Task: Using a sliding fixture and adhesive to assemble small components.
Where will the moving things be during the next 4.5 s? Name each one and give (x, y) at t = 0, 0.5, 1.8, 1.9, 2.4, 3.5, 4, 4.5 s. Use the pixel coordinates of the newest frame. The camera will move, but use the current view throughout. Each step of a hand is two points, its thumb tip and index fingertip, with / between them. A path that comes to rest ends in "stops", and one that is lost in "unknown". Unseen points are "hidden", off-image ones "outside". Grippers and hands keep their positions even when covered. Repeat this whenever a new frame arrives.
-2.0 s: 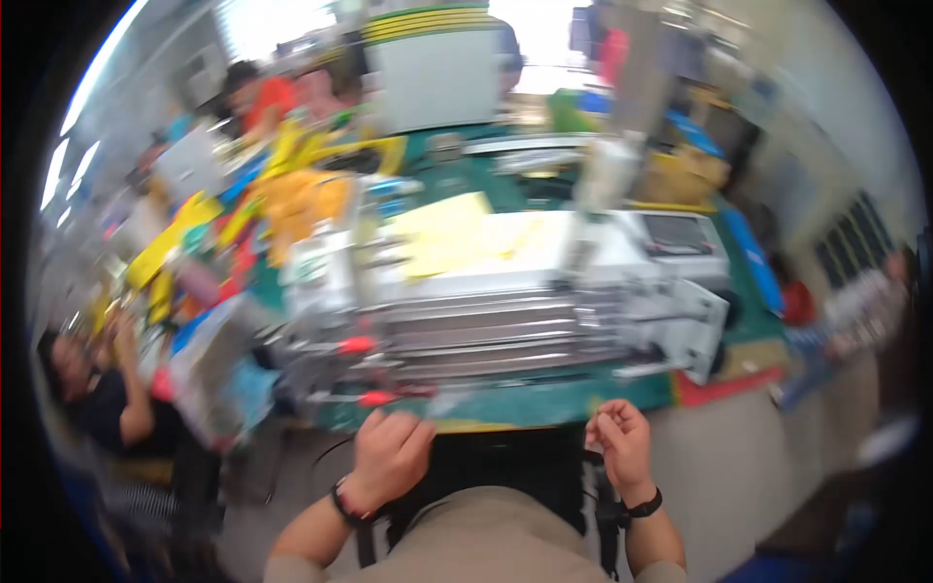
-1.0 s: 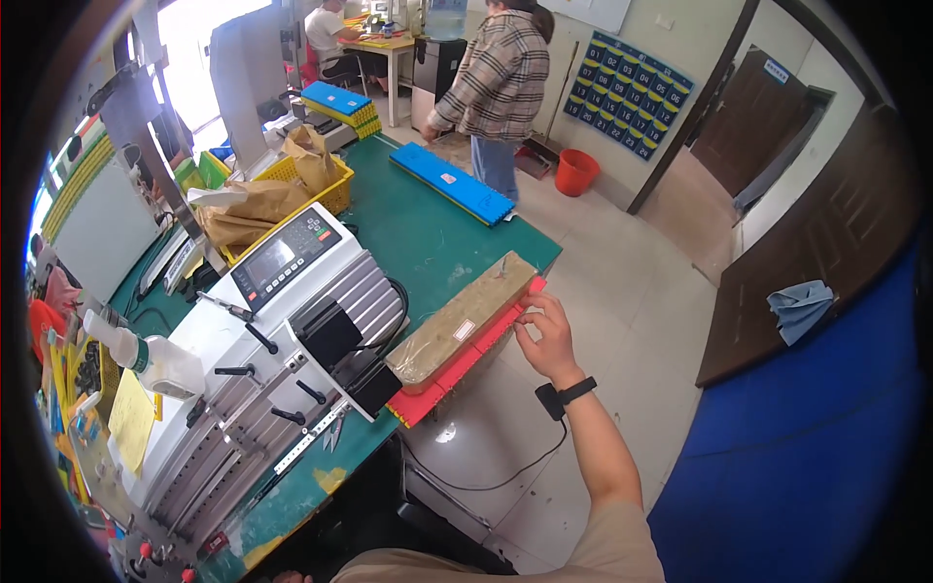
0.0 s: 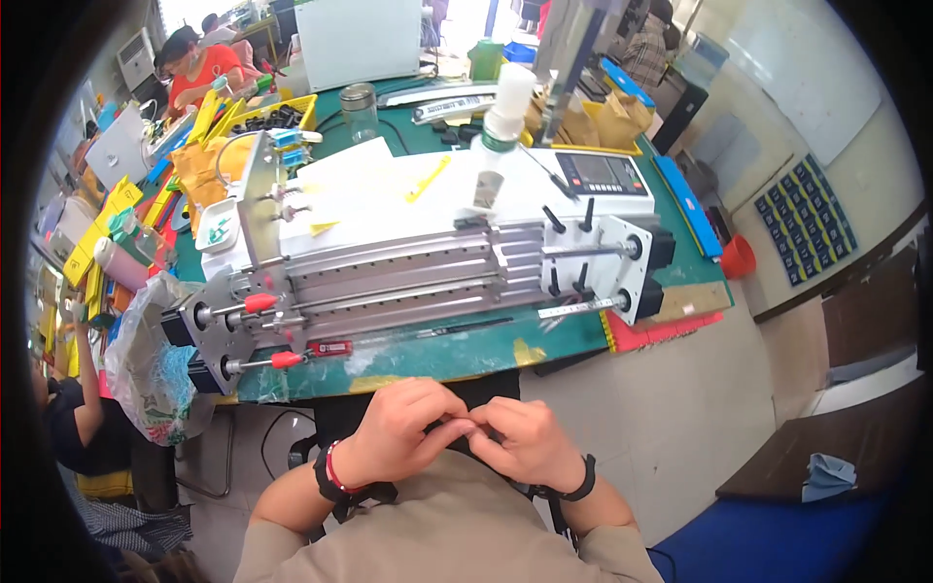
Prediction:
left hand: (468, 431)/(461, 422) (496, 360)/(500, 356) (319, 359)/(327, 356) (294, 324)/(289, 312) (277, 306)/(265, 283) (298, 344)/(291, 331) (302, 326)/(281, 287) (292, 354)/(288, 347)
right hand: (468, 433)/(472, 423) (573, 304)/(575, 311) (499, 306)/(492, 314) (416, 351)/(421, 343) (300, 286)/(304, 265) (322, 366)/(322, 359) (362, 388)/(365, 381) (367, 385)/(370, 378)

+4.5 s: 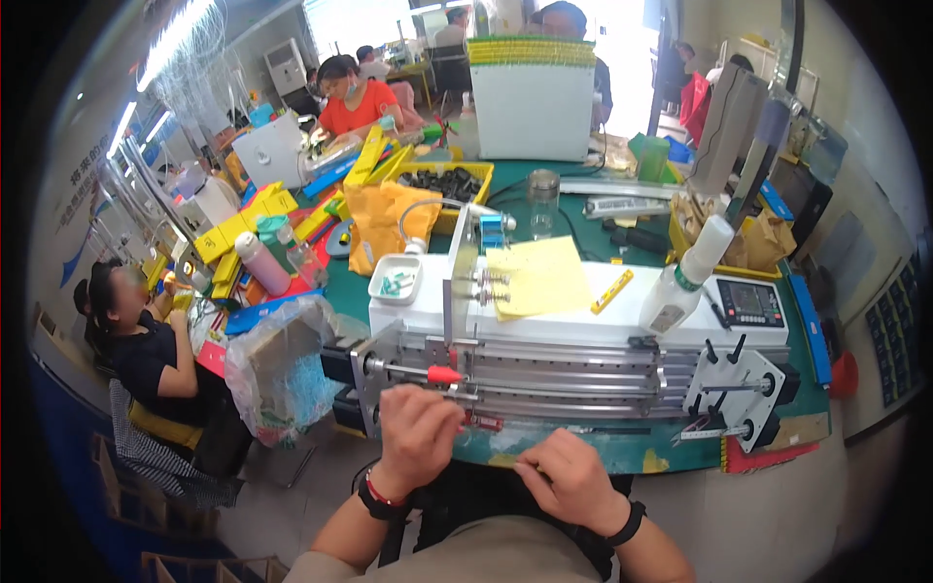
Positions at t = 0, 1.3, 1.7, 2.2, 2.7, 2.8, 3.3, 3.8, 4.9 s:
small white glue bottle: (709, 245) (709, 245) (709, 245) (709, 245) (709, 245) (709, 245) (709, 245) (709, 245) (556, 331)
left hand: (455, 416)/(456, 411) (432, 389)/(425, 391) (530, 472)/(517, 465) (458, 494)/(444, 486) (463, 484)/(450, 478) (463, 483)/(450, 478) (458, 487)/(446, 480) (467, 526)/(456, 513) (451, 381)/(447, 375)
right hand: (521, 464)/(527, 460) (464, 455)/(466, 440) (559, 487)/(563, 479) (598, 461)/(610, 451) (599, 451)/(619, 439) (600, 452)/(620, 440) (596, 461)/(608, 449) (702, 488)/(708, 472) (524, 337)/(544, 312)

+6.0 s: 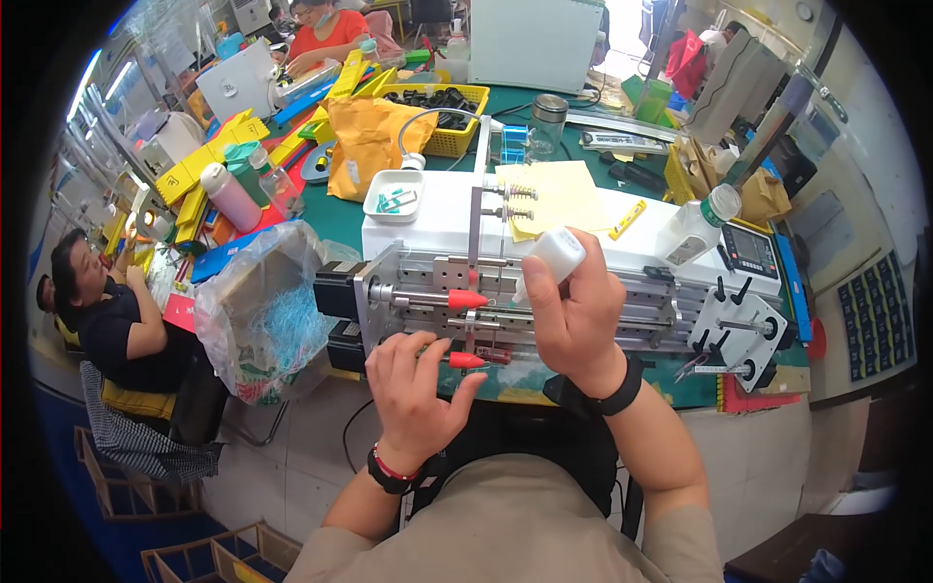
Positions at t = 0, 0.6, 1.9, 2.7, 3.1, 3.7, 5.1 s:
small white glue bottle: (553, 258) (554, 317) (803, 233) (739, 188) stops
black utility knife: hidden (635, 366) (635, 366) (598, 371) (593, 447) (548, 400) (647, 391)
left hand: (467, 369)/(448, 350) (456, 390)/(453, 384) (487, 398)/(490, 393) (469, 378)/(497, 359) (469, 361)/(494, 352) (473, 366)/(483, 357) (464, 326)/(494, 315)
right hand: (524, 264)/(544, 235) (531, 321)/(547, 296) (791, 220)/(789, 209) (608, 379)/(616, 370) (586, 437)/(571, 430) (515, 394)/(518, 377) (622, 402)/(637, 383)

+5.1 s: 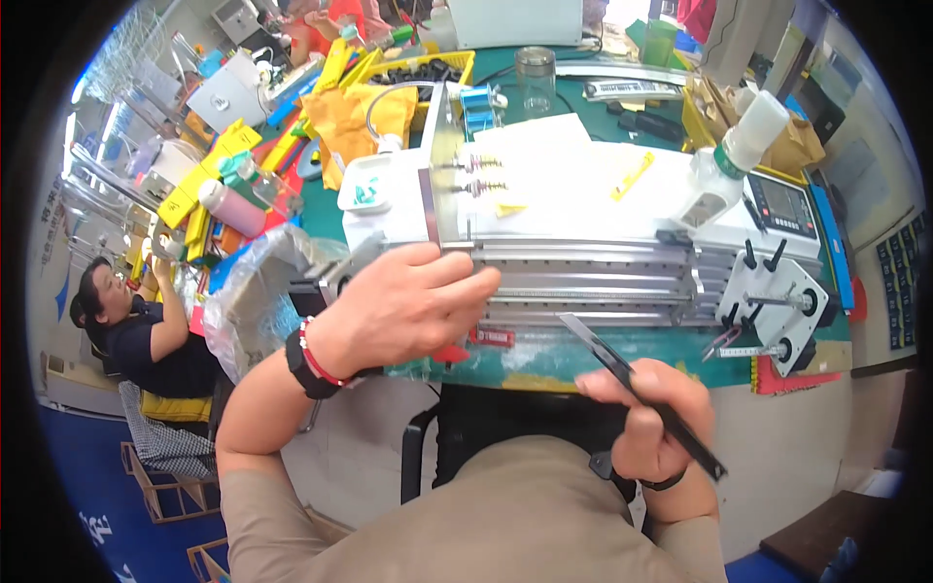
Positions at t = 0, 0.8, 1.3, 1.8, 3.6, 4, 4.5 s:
black utility knife: (641, 394) (543, 347) (523, 348) (653, 357) stops
left hand: (444, 312)/(476, 298) (449, 295)/(464, 282) (458, 284)/(457, 274) (266, 288)/(261, 264) (448, 375)/(489, 357) (535, 411)/(539, 390) (709, 438)/(718, 427)
right hand: (609, 405)/(626, 385) (500, 341)/(513, 316) (490, 340)/(500, 315) (736, 363)/(730, 350) (633, 355)/(627, 366) (554, 412)/(561, 407) (735, 436)/(739, 438)

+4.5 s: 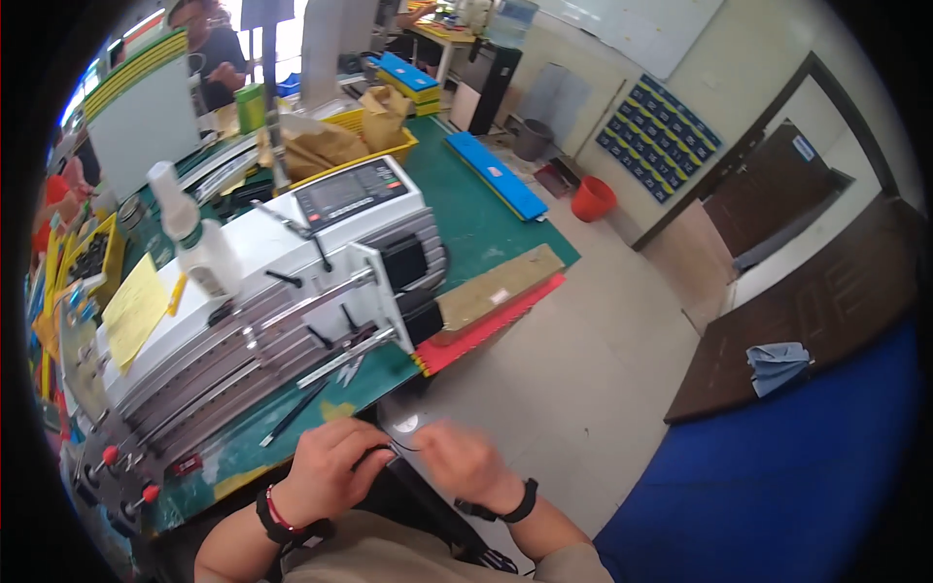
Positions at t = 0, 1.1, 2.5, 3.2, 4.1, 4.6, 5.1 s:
left hand: (382, 456)/(379, 443) (403, 423)/(409, 371) (406, 422)/(414, 372) (282, 492)/(272, 486) (344, 414)/(358, 385) (198, 534)/(214, 541) (174, 494)/(167, 490)
right hand: (422, 434)/(427, 433) (547, 297)/(548, 305) (599, 344)/(596, 340) (295, 491)/(291, 481) (380, 359)/(382, 368) (348, 380)/(345, 389) (264, 467)/(270, 465)

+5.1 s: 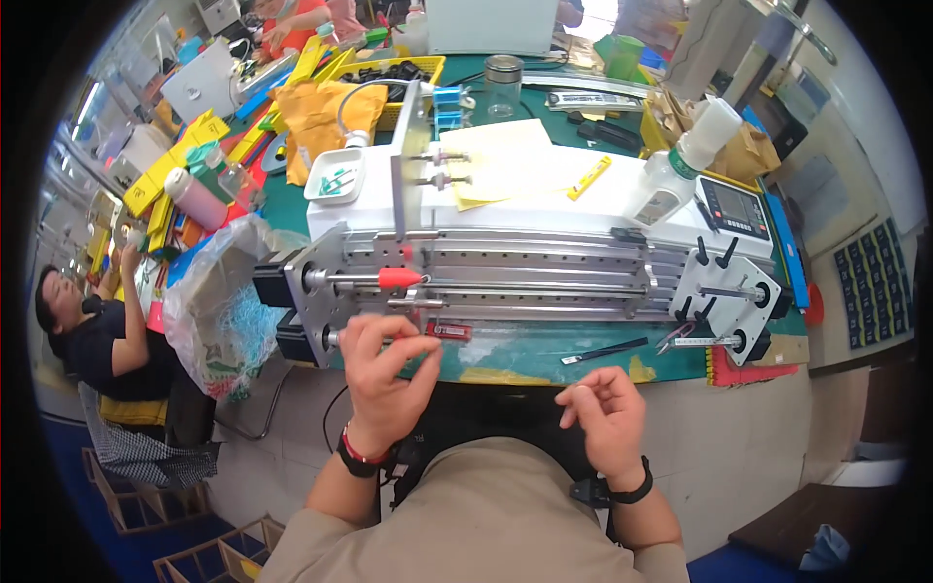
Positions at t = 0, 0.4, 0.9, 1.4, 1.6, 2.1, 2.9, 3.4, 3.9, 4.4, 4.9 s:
left hand: (427, 353)/(431, 347) (436, 351)/(430, 339) (435, 345)/(431, 332) (443, 380)/(438, 380) (405, 362)/(402, 361) (459, 428)/(452, 421) (468, 414)/(460, 405) (480, 445)/(484, 435) (422, 379)/(410, 380) (654, 437)/(677, 410) (672, 397)/(706, 364)
right hand: (578, 385)/(579, 385) (457, 344)/(469, 332) (471, 383)/(487, 379) (478, 344)/(474, 337) (504, 374)/(498, 378) (732, 267)/(723, 299) (738, 280)/(733, 290) (692, 289)/(686, 291) (556, 391)/(558, 409) (724, 424)/(726, 426) (779, 372)/(777, 374)

